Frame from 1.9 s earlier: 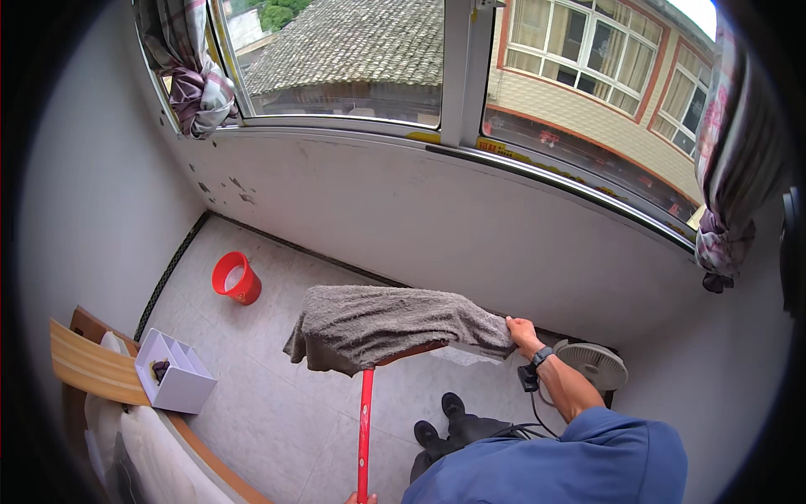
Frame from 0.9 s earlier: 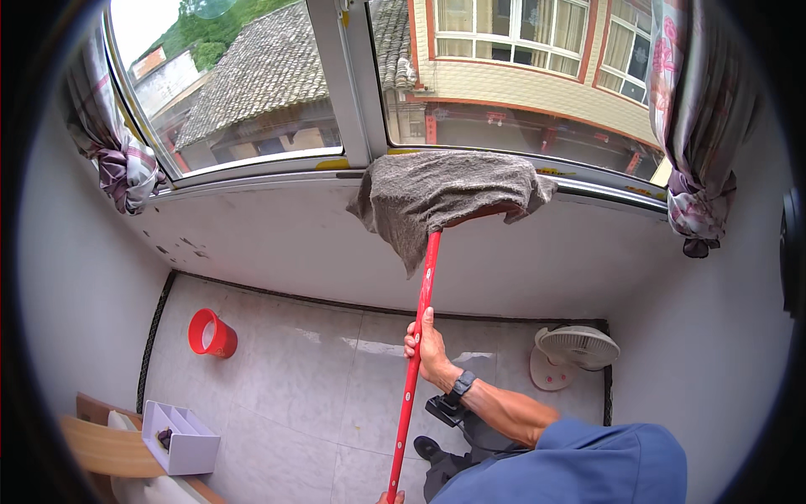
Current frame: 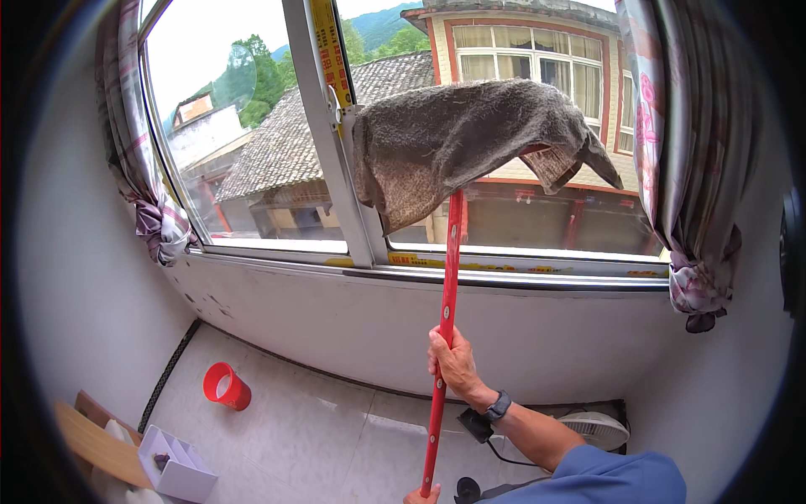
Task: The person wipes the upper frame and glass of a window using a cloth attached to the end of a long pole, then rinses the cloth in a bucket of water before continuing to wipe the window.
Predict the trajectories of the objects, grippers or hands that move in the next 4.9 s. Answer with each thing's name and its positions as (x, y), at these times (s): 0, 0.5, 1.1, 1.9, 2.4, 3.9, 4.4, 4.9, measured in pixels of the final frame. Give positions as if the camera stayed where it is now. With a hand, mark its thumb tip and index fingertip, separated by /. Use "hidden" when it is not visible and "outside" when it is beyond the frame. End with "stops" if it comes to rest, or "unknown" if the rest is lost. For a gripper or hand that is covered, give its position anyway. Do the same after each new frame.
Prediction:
long red pole: (446, 340) (432, 325) (407, 158) (468, 223) (430, 442) (281, 364) (196, 249) (259, 345)
gray-brown cloth: (466, 132) (462, 82) outside outside (516, 271) (296, 218) (165, 134) (272, 207)
left hand: (439, 485)/(433, 491) outside (410, 410)/(431, 401) (401, 449)/(407, 439) outside outside (219, 386)/(221, 390) (255, 485)/(255, 489)
right hand: (434, 333)/(432, 337) (424, 257)/(415, 271) (383, 168)/(376, 181) (431, 242)/(442, 219) (413, 433)/(415, 439) (247, 372)/(254, 375) (171, 272)/(174, 273) (212, 400)/(217, 405)

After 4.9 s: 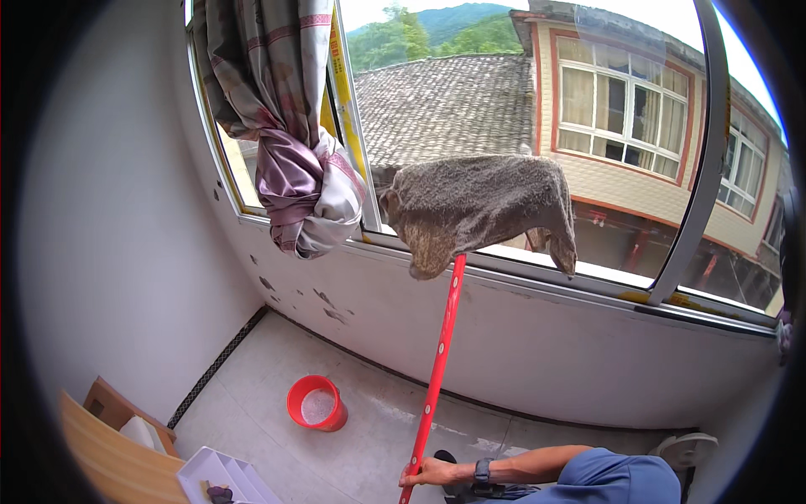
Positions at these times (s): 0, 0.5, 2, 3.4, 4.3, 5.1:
long red pole: (436, 384) (393, 231) (595, 323) (383, 465) (352, 369) (380, 452)
gray-brown cloth: (479, 202) (461, 24) (697, 21) (483, 110) (369, 100) (455, 280)
left hand: outside (358, 473)/(354, 472) outside outside (341, 501)/outside outside
right hand: (401, 481)/(402, 483) (349, 359)/(346, 364) (586, 354)/(569, 347) (355, 500)/(364, 482) (336, 409)/(348, 398) (353, 469)/(354, 474)

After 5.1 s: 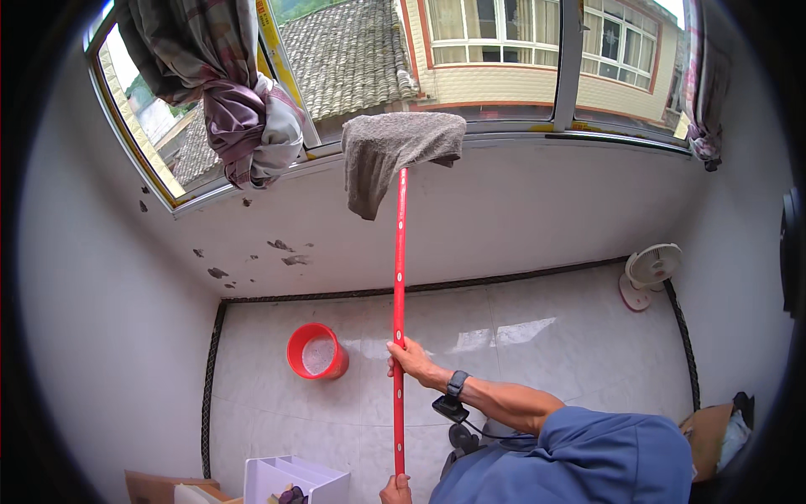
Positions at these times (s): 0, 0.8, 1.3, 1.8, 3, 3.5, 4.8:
long red pole: (399, 321) (495, 289) (467, 286) (465, 187) (627, 350) (645, 363) (695, 270)
gray-brown cloth: (397, 145) (557, 117) (486, 111) outside (704, 222) (738, 307) (738, 270)
left hand: (399, 478)/(407, 481) (427, 427)/(420, 431) (449, 450)/(447, 456) (491, 387)/(486, 390) (463, 449)/(455, 449) (493, 397)/(485, 390) (585, 293)/(579, 298)
right hand: (388, 343)/(390, 351) (475, 304)/(475, 312) (471, 314)/(469, 323) (508, 242)/(502, 244) (698, 297)/(677, 297) (730, 323)/(716, 332) (725, 269)/(719, 275)

